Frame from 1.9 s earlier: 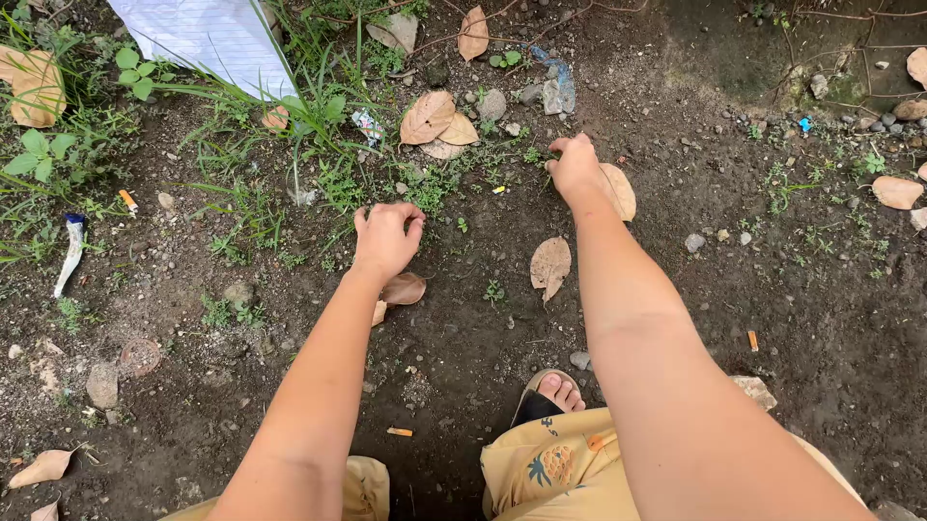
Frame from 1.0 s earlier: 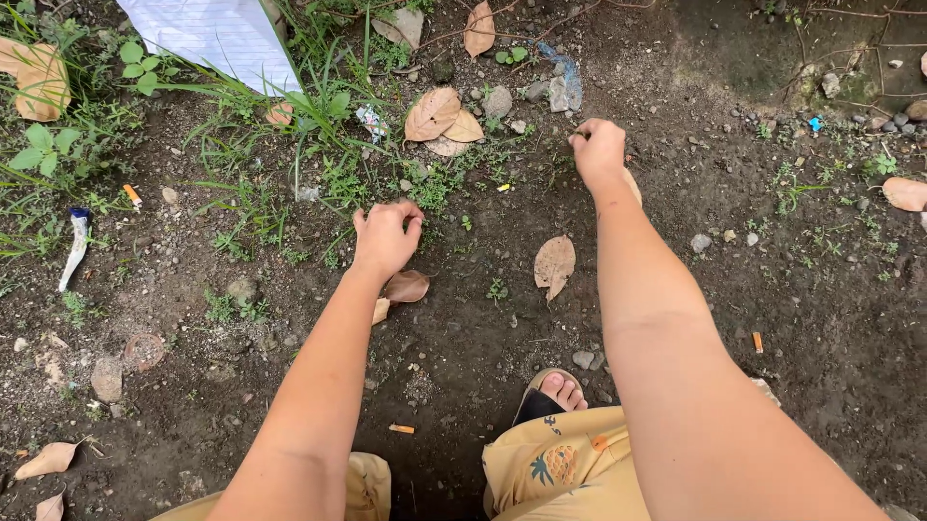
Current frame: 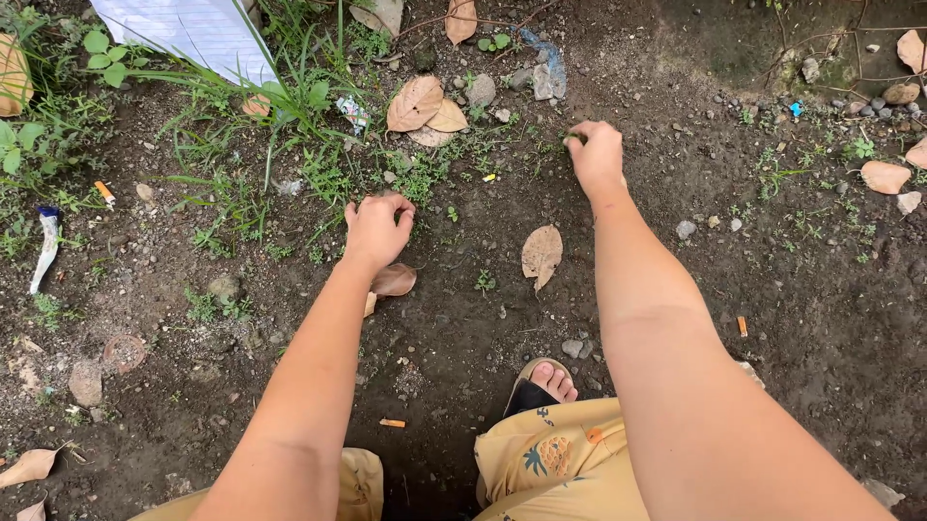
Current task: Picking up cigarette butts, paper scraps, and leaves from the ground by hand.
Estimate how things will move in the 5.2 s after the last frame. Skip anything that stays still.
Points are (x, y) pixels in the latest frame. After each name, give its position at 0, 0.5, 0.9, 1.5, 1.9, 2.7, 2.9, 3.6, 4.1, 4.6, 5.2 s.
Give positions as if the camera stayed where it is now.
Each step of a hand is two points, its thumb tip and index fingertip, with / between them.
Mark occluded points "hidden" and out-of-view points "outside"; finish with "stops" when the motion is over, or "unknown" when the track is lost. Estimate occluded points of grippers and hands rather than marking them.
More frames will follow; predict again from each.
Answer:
left hand: (407, 215)/(410, 214) (405, 218)/(409, 218) (397, 219)/(400, 218) (414, 212)/(416, 210) (405, 210)/(408, 211) (405, 213)/(407, 213) (404, 213)/(406, 213) (398, 215)/(400, 214) (408, 217)/(408, 218) (413, 215)/(414, 213) (429, 207)/(431, 206)
right hand: (567, 140)/(570, 130) (549, 132)/(555, 124) (533, 138)/(536, 126) (559, 145)/(558, 134) (543, 139)/(545, 128) (528, 174)/(548, 172) (545, 167)/(551, 169) (544, 193)/(549, 205) (490, 209)/(511, 226) (568, 144)/(572, 134) (549, 137)/(543, 138)

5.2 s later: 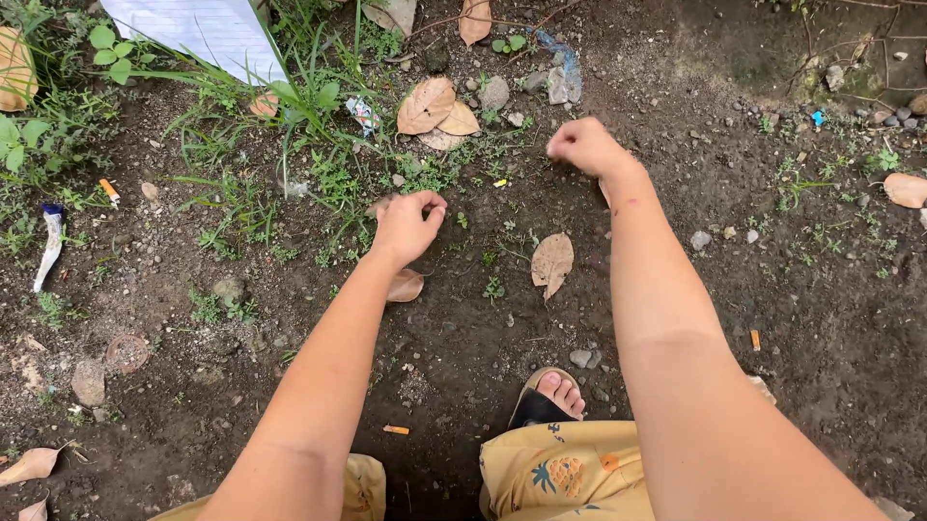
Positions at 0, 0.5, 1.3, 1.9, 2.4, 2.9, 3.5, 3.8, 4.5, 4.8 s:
left hand: (441, 211)/(443, 209) (417, 133)/(417, 127) (458, 170)/(459, 159) (433, 210)/(435, 205) (412, 195)/(416, 190) (409, 200)/(411, 197) (409, 203)/(412, 198) (414, 207)/(417, 203) (406, 223)/(407, 216) (418, 214)/(419, 211)
right hand: (566, 139)/(560, 139) (534, 122)/(540, 107) (571, 110)/(573, 99) (525, 151)/(539, 154) (482, 111)/(497, 110) (525, 111)/(524, 122) (500, 158)/(507, 121) (515, 141)/(516, 140) (486, 157)/(484, 144) (519, 150)/(517, 149)

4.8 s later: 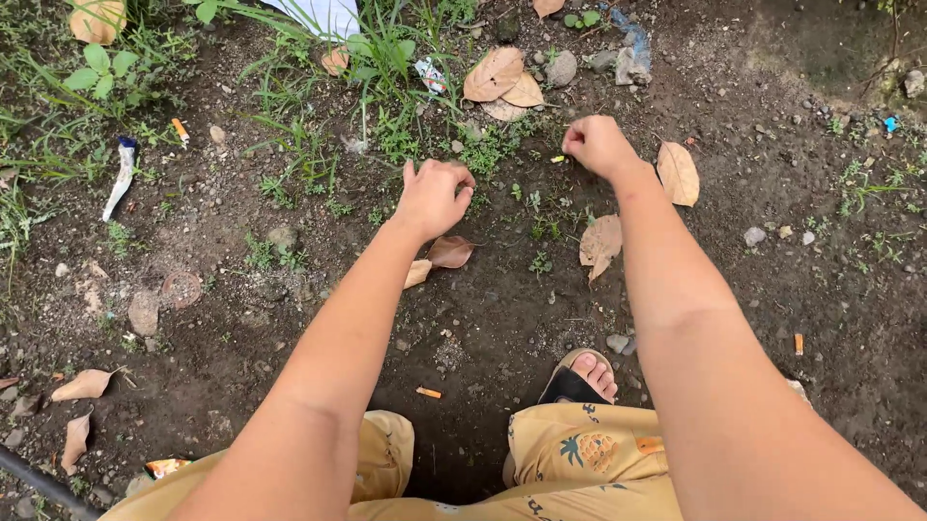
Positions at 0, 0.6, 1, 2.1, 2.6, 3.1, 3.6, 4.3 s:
left hand: (466, 193)/(467, 190) (446, 198)/(447, 194) (474, 203)/(476, 200) (507, 196)/(512, 186) (525, 154)/(528, 149) (549, 131)/(543, 123) (548, 136)/(541, 131) (561, 145)/(548, 129)
right hand: (571, 139)/(569, 137) (552, 141)/(552, 141) (560, 183)/(560, 184) (560, 196)/(562, 199) (578, 194)/(581, 191) (608, 169)/(610, 166) (579, 188)/(584, 176) (594, 147)/(597, 144)

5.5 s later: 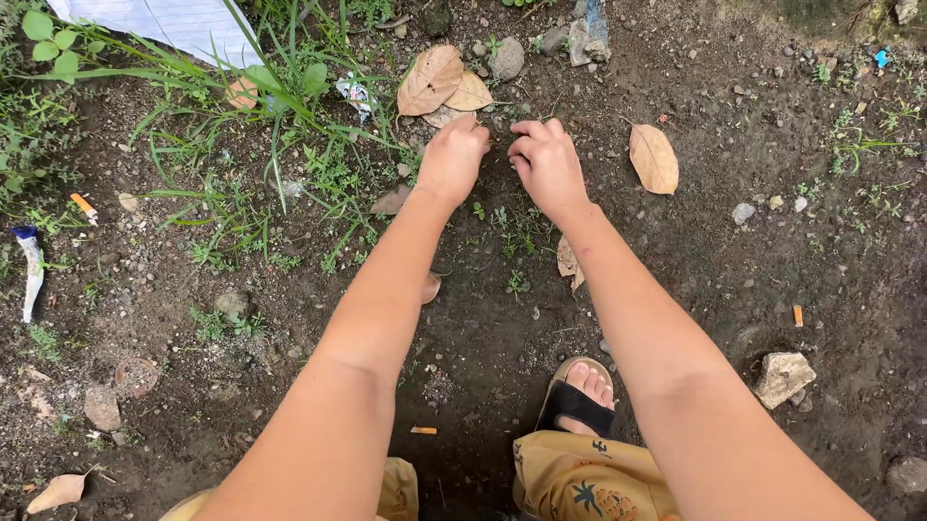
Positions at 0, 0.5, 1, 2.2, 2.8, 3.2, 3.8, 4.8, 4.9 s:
pinkish-brown veined leaf: (430, 80) (430, 80) (430, 80) (430, 80) (430, 80) (430, 80) (430, 80) (464, 88) (455, 46)
small yellow-tan leaf: (468, 93) (468, 93) (468, 93) (468, 93) (468, 93) (468, 93) (468, 93) (491, 94) (495, 75)
pale beige leaf with a hole: (442, 117) (442, 117) (442, 117) (442, 117) (442, 117) (442, 117) (442, 117) (450, 71) (451, 66)
rounded gray stone: (505, 58) (505, 58) (505, 58) (505, 58) (505, 58) (505, 58) (505, 58) (516, 58) (555, 34)
left hand: (476, 152)/(478, 148) (517, 220)/(511, 216) (486, 197)/(474, 167) (448, 165)/(441, 161) (443, 188)/(434, 188) (522, 234)/(528, 221) (450, 176)/(449, 155) (448, 124)/(457, 102) (425, 89)/(446, 45)
right hand: (515, 158)/(515, 153) (511, 163)/(512, 156) (511, 186)/(508, 174) (488, 190)/(489, 185) (487, 204)/(489, 204) (545, 212)/(542, 214) (502, 106)/(503, 105) (515, 69)/(521, 33) (552, 78)/(565, 48)

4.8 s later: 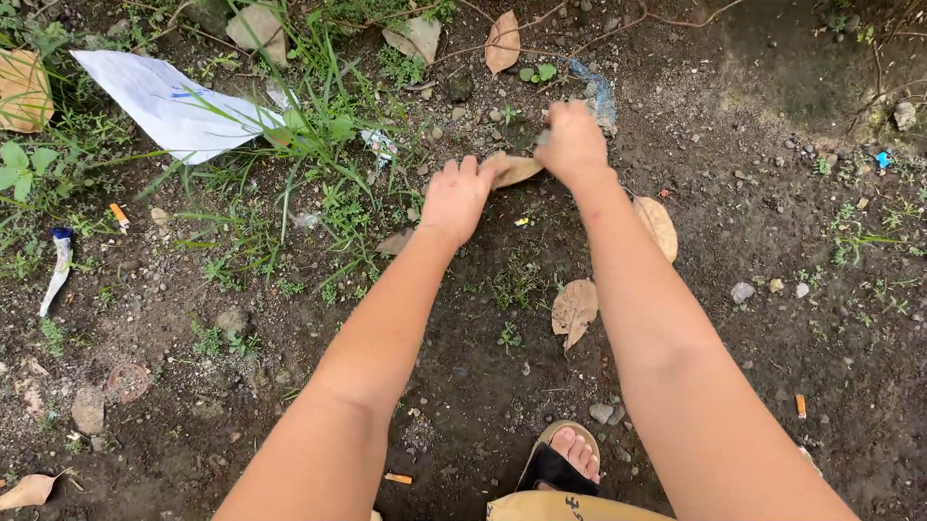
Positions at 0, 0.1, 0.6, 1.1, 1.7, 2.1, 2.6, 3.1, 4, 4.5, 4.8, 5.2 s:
pinkish-brown veined leaf: (492, 165) (488, 130) (389, 98) stops
small yellow-tan leaf: (517, 171) (523, 156) (497, 160) (489, 206) (508, 261) stops
pale beige leaf with a hole: (482, 150) (483, 146) (436, 134) stops
smooth oval peach-colored leaf: (658, 227) (658, 227) (658, 227) (658, 227) (658, 227) (658, 227) (658, 227) (658, 227) (604, 239) (529, 283) stops
rounded gray stone: (545, 139) (583, 121) (639, 146) stops
left hand: (473, 195)/(484, 177) (456, 163)/(480, 127) (462, 145)/(463, 124) (451, 138)/(453, 136) (442, 130)/(447, 121) (480, 129)/(474, 125) (471, 124)/(466, 121) (483, 262)/(494, 243) (539, 356)/(552, 338) (397, 328)/(399, 310) (359, 340)/(358, 323) (402, 304)/(404, 295)
right hand: (542, 151)/(551, 121) (576, 162)/(591, 137) (518, 154)/(526, 132) (511, 193)/(514, 187) (516, 119)/(518, 119) (537, 106)/(535, 101) (555, 110)/(552, 106) (534, 277)/(525, 266) (611, 262)/(613, 249) (433, 268)/(438, 242) (434, 239)/(428, 233) (466, 236)/(458, 232)

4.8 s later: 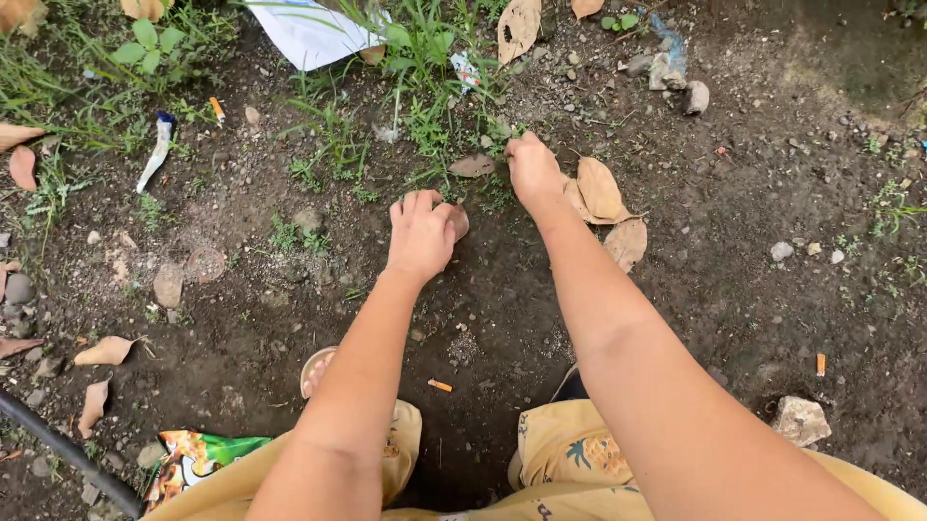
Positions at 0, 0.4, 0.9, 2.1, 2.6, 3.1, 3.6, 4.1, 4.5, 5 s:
left hand: (449, 228)/(449, 213) (490, 200)/(492, 193) (506, 203)/(508, 172) (529, 192)/(526, 183) (551, 183)/(548, 182) (556, 181)/(557, 182) (575, 170)/(589, 164) (532, 210)/(531, 199) (507, 203)/(514, 199) (586, 166)/(596, 149)
right hand: (513, 157)/(508, 152) (543, 156)/(537, 153) (550, 188)/(552, 172) (623, 176)/(631, 173) (635, 201)/(641, 205) (625, 233)/(626, 228) (558, 222)/(557, 222) (631, 190)/(637, 177) (584, 218)/(584, 208) (566, 214)/(570, 213)

